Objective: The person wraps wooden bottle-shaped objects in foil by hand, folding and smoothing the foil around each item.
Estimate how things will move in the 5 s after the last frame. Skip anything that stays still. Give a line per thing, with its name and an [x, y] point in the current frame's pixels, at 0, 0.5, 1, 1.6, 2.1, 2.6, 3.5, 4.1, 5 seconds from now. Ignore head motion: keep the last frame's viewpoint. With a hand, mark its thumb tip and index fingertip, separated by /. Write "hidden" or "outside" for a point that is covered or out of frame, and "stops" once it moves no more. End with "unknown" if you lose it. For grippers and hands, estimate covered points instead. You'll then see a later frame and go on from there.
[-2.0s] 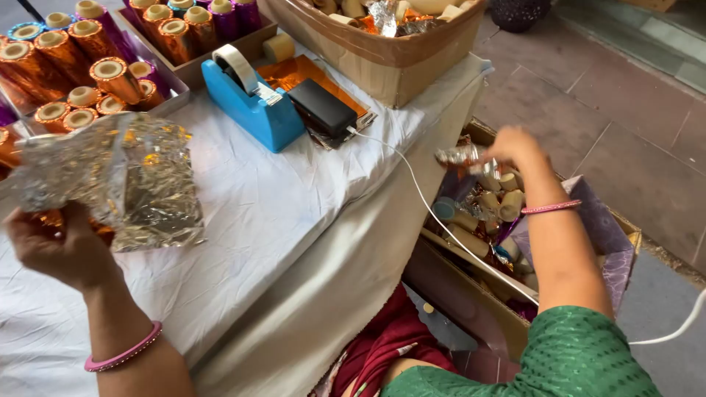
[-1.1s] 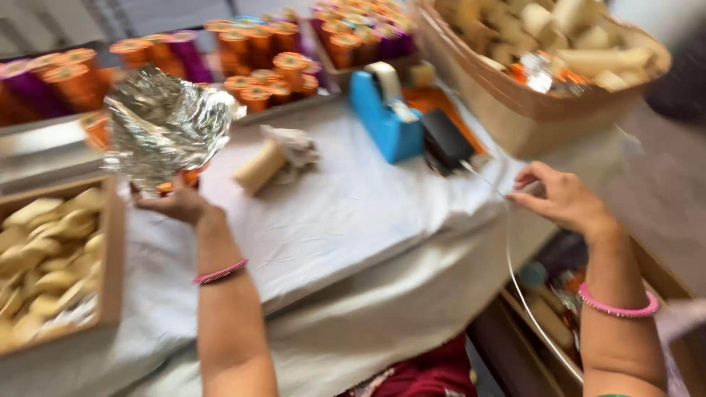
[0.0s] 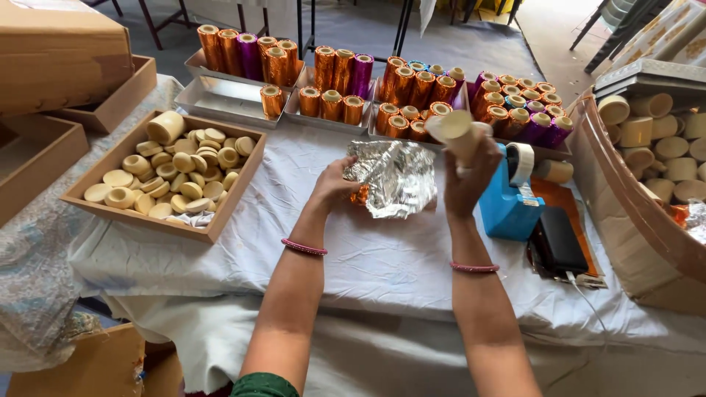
pale wooden cylinder: [460, 137] [384, 178] [383, 181] [390, 188] [392, 193] [383, 202] [389, 197] [390, 190] [379, 188]
white wiping cloth: [450, 132] [434, 156] [420, 177] [430, 187] [435, 183] [439, 199] [407, 170] [399, 167] [377, 156]
left hand: [359, 186]/[354, 156] [351, 168]/[354, 169] [359, 166]/[363, 162] [354, 192]/[368, 170] [358, 185]/[369, 162] [373, 166]/[362, 154] [381, 212]/[386, 178] [382, 205]/[383, 175] [385, 201]/[389, 178]
right hand: [449, 146]/[487, 132] [389, 192]/[393, 165] [369, 202]/[377, 198] [365, 211]/[366, 207] [383, 198]/[389, 182] [387, 216]/[383, 188] [419, 177]/[415, 168] [413, 168]/[417, 177] [390, 172]/[393, 153]

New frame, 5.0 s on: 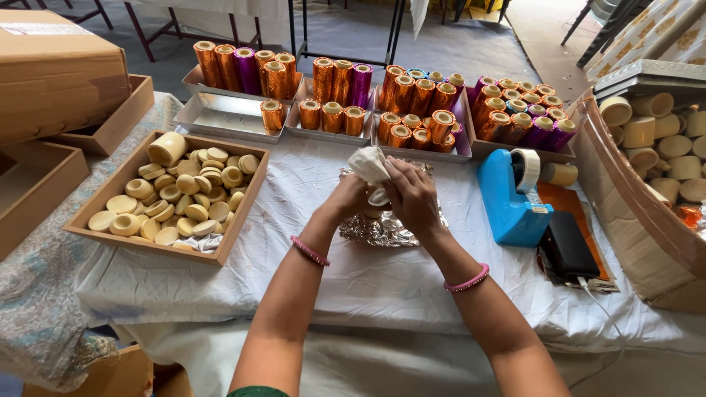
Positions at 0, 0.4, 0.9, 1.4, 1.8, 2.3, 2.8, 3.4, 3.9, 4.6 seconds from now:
pale wooden cylinder: [375, 195] [368, 198] [372, 199] [380, 200] [368, 185] [376, 179] [373, 194] [376, 188] [378, 192] [371, 183]
white wiping cloth: [371, 164] [365, 158] [380, 172] [388, 150] [375, 164] [374, 199] [380, 173] [397, 177] [397, 168] [392, 166]
left hand: [381, 209]/[384, 186] [382, 196]/[377, 182] [385, 194]/[380, 163] [385, 172]/[399, 172] [359, 160]/[377, 162] [363, 167]/[372, 168] [372, 171]/[383, 171] [378, 169]/[386, 171] [382, 172]/[390, 175] [370, 166]/[380, 165]
right hand: [384, 181]/[386, 162] [373, 170]/[379, 153] [395, 177]/[394, 164] [385, 184]/[394, 144] [357, 218]/[361, 168] [385, 185]/[388, 182] [386, 176]/[392, 158] [393, 177]/[389, 169] [396, 172]/[400, 149] [392, 175]/[388, 164]

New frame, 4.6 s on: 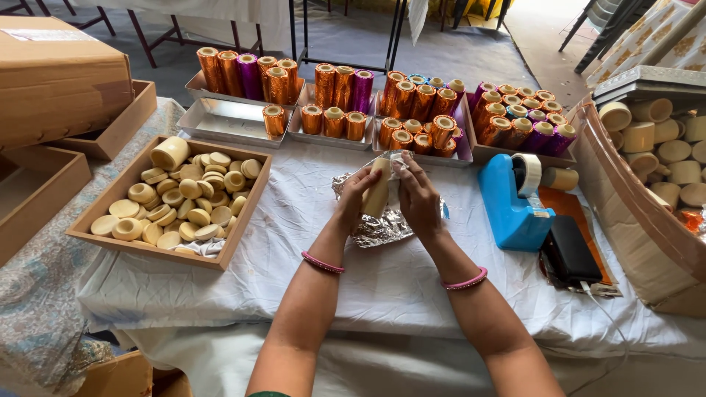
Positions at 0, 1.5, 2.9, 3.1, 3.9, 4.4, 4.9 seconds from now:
white wiping cloth: [398, 170] [389, 179] [385, 176] [386, 176] [390, 179] [385, 172] [391, 178]
left hand: [376, 171]/[385, 169] [386, 184]/[386, 161] [384, 184]/[378, 161] [385, 191]/[380, 163] [384, 189]/[380, 163] [389, 190]/[380, 164] [387, 190]/[373, 161]
right hand: [398, 179]/[394, 168] [390, 186]/[388, 177] [378, 194]/[380, 178] [380, 191]/[384, 172] [387, 192]/[387, 185] [385, 190]/[375, 186] [396, 184]/[391, 181]

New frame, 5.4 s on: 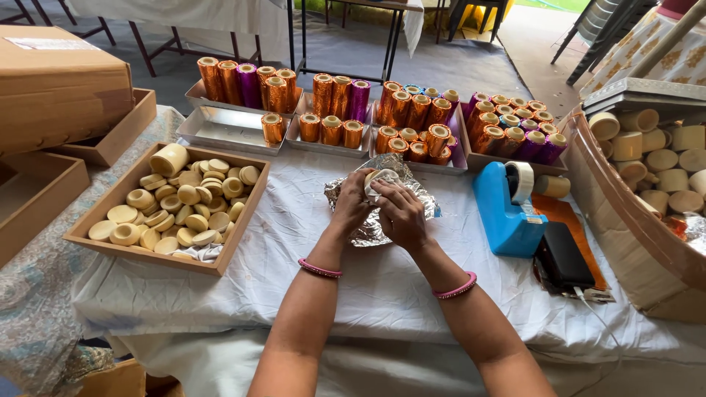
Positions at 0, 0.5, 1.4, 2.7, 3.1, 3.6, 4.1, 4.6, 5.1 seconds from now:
orange and silver foil sheet: [375, 214] [375, 214] [375, 214] [375, 214] [373, 199] [393, 207] [394, 207] [394, 201] [384, 198]
pale wooden cylinder: [374, 185] [377, 185] [374, 205] [379, 195] [389, 208] [380, 192] [383, 215] stops
white wiping cloth: [384, 182] [392, 193] [385, 177] [461, 188] stops
left hand: [384, 197]/[374, 171] [388, 199]/[375, 171] [367, 173]/[387, 177] [354, 170]/[343, 171] [338, 199]/[333, 195] [360, 211]/[351, 186] [355, 203]/[342, 176] [358, 193]/[343, 174] [345, 207]/[341, 188]
right hand: [383, 202]/[375, 196] [395, 197]/[393, 195] [387, 191]/[381, 180] [386, 213]/[388, 183] [404, 218]/[390, 195] [387, 209]/[394, 186] [401, 226]/[382, 205] [400, 217]/[382, 198] [401, 214]/[379, 199]

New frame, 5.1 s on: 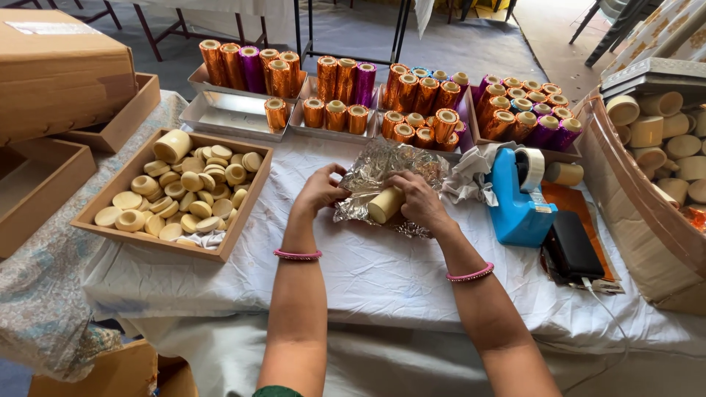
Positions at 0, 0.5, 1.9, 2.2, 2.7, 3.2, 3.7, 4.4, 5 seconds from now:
orange and silver foil sheet: [389, 185] [378, 172] [391, 181] [390, 176] [386, 179] [385, 180] [387, 180] [386, 188] [390, 187]
pale wooden cylinder: [387, 202] [379, 175] [383, 188] [378, 187] [379, 192] [381, 193] [384, 190] [380, 197] [382, 197]
left hand: [350, 194]/[347, 174] [337, 176]/[320, 153] [367, 183]/[364, 188] [364, 186]/[365, 182] [364, 177]/[361, 183] [368, 190]/[363, 184] [368, 182]/[360, 173] [348, 172]/[346, 167] [340, 172]/[340, 163]
right hand: [408, 202]/[385, 186] [390, 188]/[391, 160] [371, 216]/[377, 209] [379, 190]/[387, 187] [395, 205]/[397, 190] [409, 203]/[410, 192] [417, 168]/[421, 164] [380, 213]/[379, 186] [384, 216]/[380, 188]

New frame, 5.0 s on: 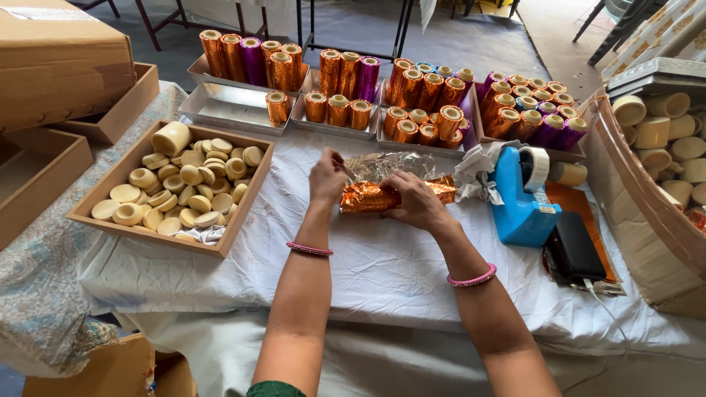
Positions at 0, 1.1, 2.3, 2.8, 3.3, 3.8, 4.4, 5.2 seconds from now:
orange and silver foil sheet: [392, 185] [393, 186] [391, 201] [393, 201] [389, 201] [392, 201] [392, 196] [389, 188]
left hand: [341, 169]/[341, 160] [381, 210]/[375, 185] [386, 190]/[377, 195] [387, 203]/[382, 187] [388, 194]/[377, 190] [385, 210]/[383, 188] [384, 184]/[378, 180] [375, 199]/[374, 179]
right hand: [385, 214]/[382, 186] [404, 187]/[417, 178] [395, 186]/[396, 190] [403, 187]/[406, 190] [394, 198]/[405, 187] [399, 196]/[395, 188] [392, 205]/[397, 191] [405, 197]/[400, 170]

